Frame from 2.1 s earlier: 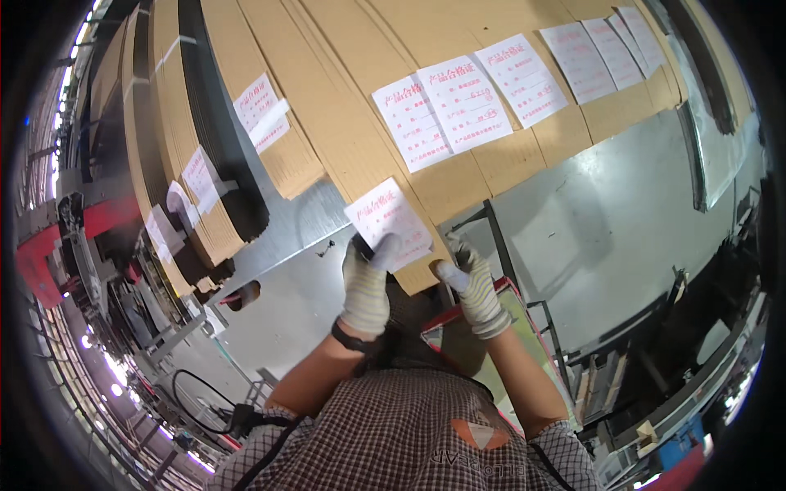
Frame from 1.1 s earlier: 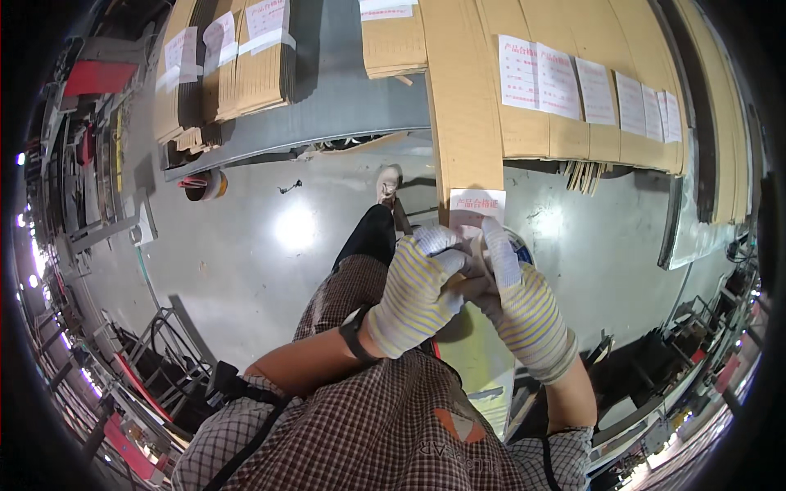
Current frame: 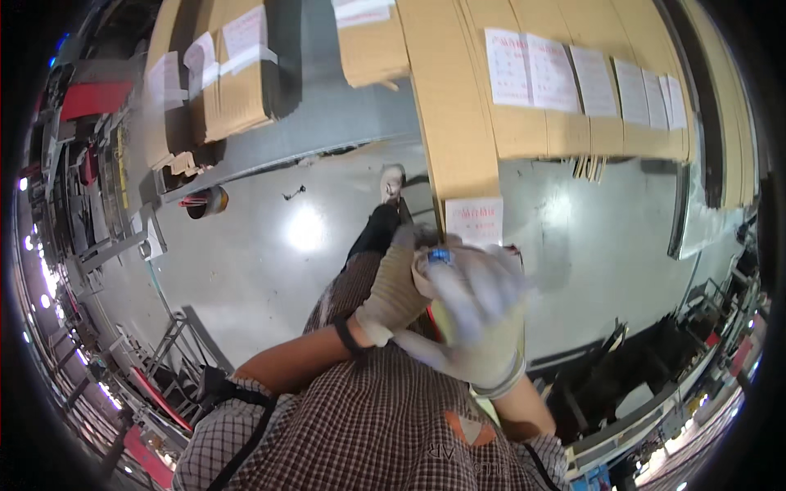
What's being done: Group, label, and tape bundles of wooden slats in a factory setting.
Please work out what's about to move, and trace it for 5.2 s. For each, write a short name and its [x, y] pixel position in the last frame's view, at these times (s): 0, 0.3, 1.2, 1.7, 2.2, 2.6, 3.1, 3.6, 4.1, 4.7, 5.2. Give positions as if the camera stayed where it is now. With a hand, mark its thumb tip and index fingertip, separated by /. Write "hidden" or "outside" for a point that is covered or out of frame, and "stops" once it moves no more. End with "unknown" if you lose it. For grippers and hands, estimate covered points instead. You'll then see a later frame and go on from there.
bundle of tan wooden slats: [452, 110] [457, 123] [455, 157] [467, 175] [454, 157] [466, 172] [473, 201] [476, 286] [486, 295] [481, 249] [475, 301]
roll of white tape: [436, 270] [517, 240] [464, 281] [518, 223] [429, 231] [514, 213] [511, 190] [523, 212] [532, 232] [392, 277] [537, 238]
white label with red print: [474, 223] [478, 239] [481, 328] [480, 366] [476, 381] [481, 356] hidden hidden hidden hidden hidden
left hand: [451, 269]/[443, 255] [474, 271]/[459, 229] [424, 300]/[415, 294] [464, 219]/[470, 210] [439, 221]/[438, 204] [471, 234]/[460, 197] [470, 201]/[460, 184] [477, 225]/[457, 202] [429, 266]/[423, 256] [398, 271]/[413, 260] [477, 233]/[480, 213]
right hand: [425, 314]/[445, 250] [504, 236]/[502, 231] [463, 326]/[453, 294] [501, 209]/[523, 182] [418, 270]/[433, 213] [503, 203]/[502, 203] [488, 189]/[499, 203] [483, 222]/[501, 213] [513, 244]/[526, 236] [455, 271]/[519, 237] [506, 252]/[508, 242]

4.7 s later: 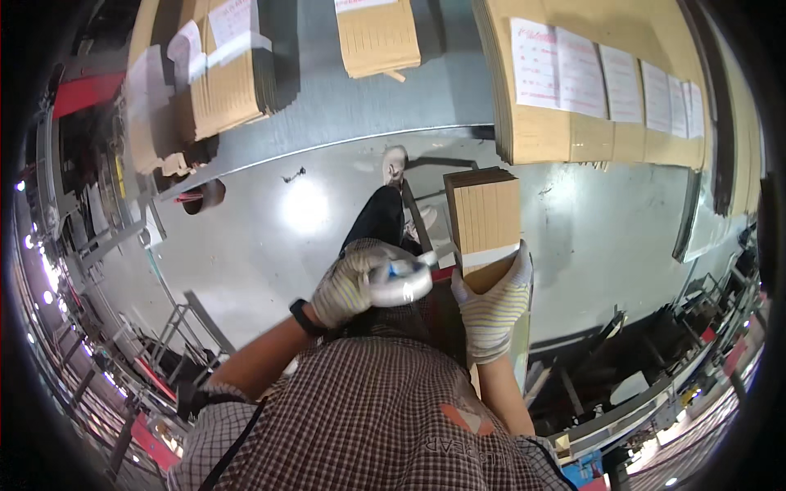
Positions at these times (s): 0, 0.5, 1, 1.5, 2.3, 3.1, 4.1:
bundle of tan wooden slats: [488, 252] [482, 307] [479, 308] [418, 387] [379, 374] [241, 67] outside
bundle of tan wooden slats: [528, 43] [528, 43] [528, 43] [528, 43] [528, 43] [528, 43] outside
roll of white tape: [397, 281] [546, 246] [514, 433] hidden hidden hidden [506, 302]
white label with red print: hidden hidden hidden outside hidden [340, 329] [229, 26]
left hand: [404, 276]/[418, 263] [485, 237]/[488, 214] [493, 341]/[497, 328] [389, 363]/[437, 374] [352, 370]/[379, 346] outside [512, 110]/[543, 62]
right hand: [460, 272]/[527, 241] [515, 259]/[516, 249] [524, 422]/[528, 422] outside [402, 361]/[418, 343] [371, 330]/[369, 300] [508, 296]/[506, 305]

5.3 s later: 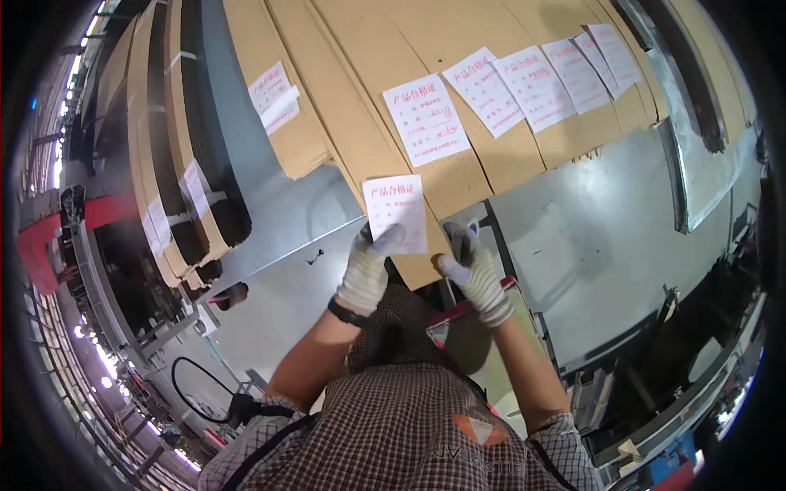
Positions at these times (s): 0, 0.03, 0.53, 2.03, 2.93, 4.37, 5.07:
bundle of tan wooden slats: [338, 110] [342, 115] [379, 183] [389, 172] [421, 215] [476, 208] [424, 213]
roll of white tape: [470, 236] [472, 230] [508, 290] [415, 335] [477, 230] [498, 255] [436, 303]
white label with red print: [395, 215] [397, 215] [431, 290] [448, 272] [480, 413] hidden hidden
left hand: [399, 231]/[402, 216] [401, 233]/[406, 218] [426, 332]/[390, 291] [420, 310]/[430, 297] [430, 264]/[423, 241] [457, 255]/[452, 233] [441, 286]/[442, 266]
right hand: [440, 259]/[442, 240] [441, 262]/[444, 241] [500, 323]/[502, 260] [414, 355]/[419, 325] [449, 245]/[466, 239] [482, 268]/[493, 254] [423, 330]/[415, 307]

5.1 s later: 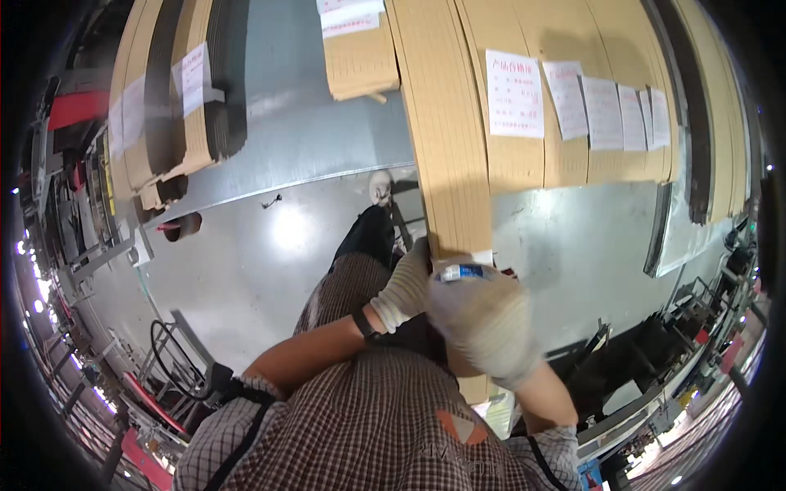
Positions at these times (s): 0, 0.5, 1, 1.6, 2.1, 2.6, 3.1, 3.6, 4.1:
bundle of tan wooden slats: [454, 184] [466, 219] [472, 320] [484, 321] [475, 284] [465, 326] [463, 326] [418, 358] [352, 368]
roll of white tape: [461, 282] [509, 228] [515, 262] [526, 262] [388, 297] [525, 274] [521, 442] hidden hidden
left hand: [456, 265]/[450, 244] [459, 205]/[453, 191] [466, 273]/[453, 247] [445, 265]/[443, 247] [392, 280]/[409, 278] [464, 256]/[478, 242] [478, 362]/[483, 351] [383, 386]/[423, 392] [343, 373]/[360, 350]
right hand: [438, 308]/[438, 283] [498, 241]/[499, 239] [483, 268]/[498, 250] [508, 273]/[514, 264] [443, 299]/[502, 262] [484, 289]/[487, 272] [523, 425]/[531, 426] [479, 490]/[489, 489] [363, 370]/[370, 344]

